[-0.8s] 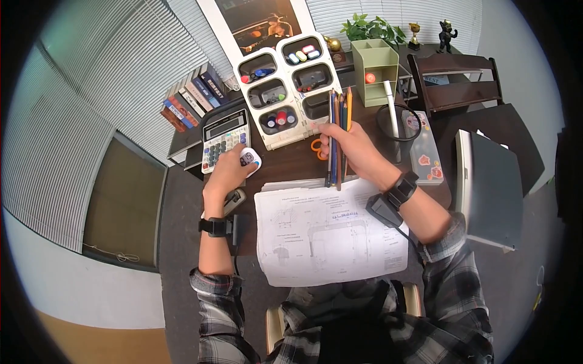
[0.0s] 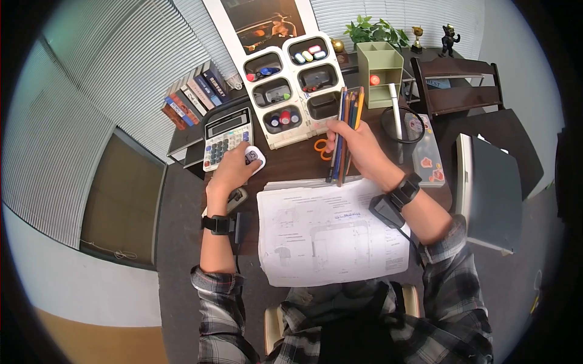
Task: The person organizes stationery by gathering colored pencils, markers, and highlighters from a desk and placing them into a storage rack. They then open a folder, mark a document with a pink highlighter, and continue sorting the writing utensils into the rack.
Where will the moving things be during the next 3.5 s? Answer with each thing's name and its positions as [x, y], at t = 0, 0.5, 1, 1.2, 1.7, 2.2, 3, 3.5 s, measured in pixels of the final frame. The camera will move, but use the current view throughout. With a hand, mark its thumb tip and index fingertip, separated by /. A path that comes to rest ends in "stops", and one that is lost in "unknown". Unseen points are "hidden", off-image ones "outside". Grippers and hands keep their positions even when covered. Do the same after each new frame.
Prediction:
bundle of colored pencils: [344, 136] [345, 135] [353, 127] [358, 120] [351, 101] [337, 93] [322, 119] [321, 120]
left hand: [259, 162]/[250, 149] [258, 162]/[248, 149] [254, 160]/[245, 144] [267, 149]/[260, 131] [332, 147]/[322, 138] [351, 186]/[338, 172] [346, 196]/[338, 177] [344, 193]/[341, 182]
right hand: [330, 122]/[330, 132] [330, 124]/[326, 130] [337, 115]/[333, 125] [343, 105]/[341, 116] [328, 98]/[338, 102] [316, 90]/[326, 94] [314, 121]/[313, 110] [332, 123]/[316, 102]

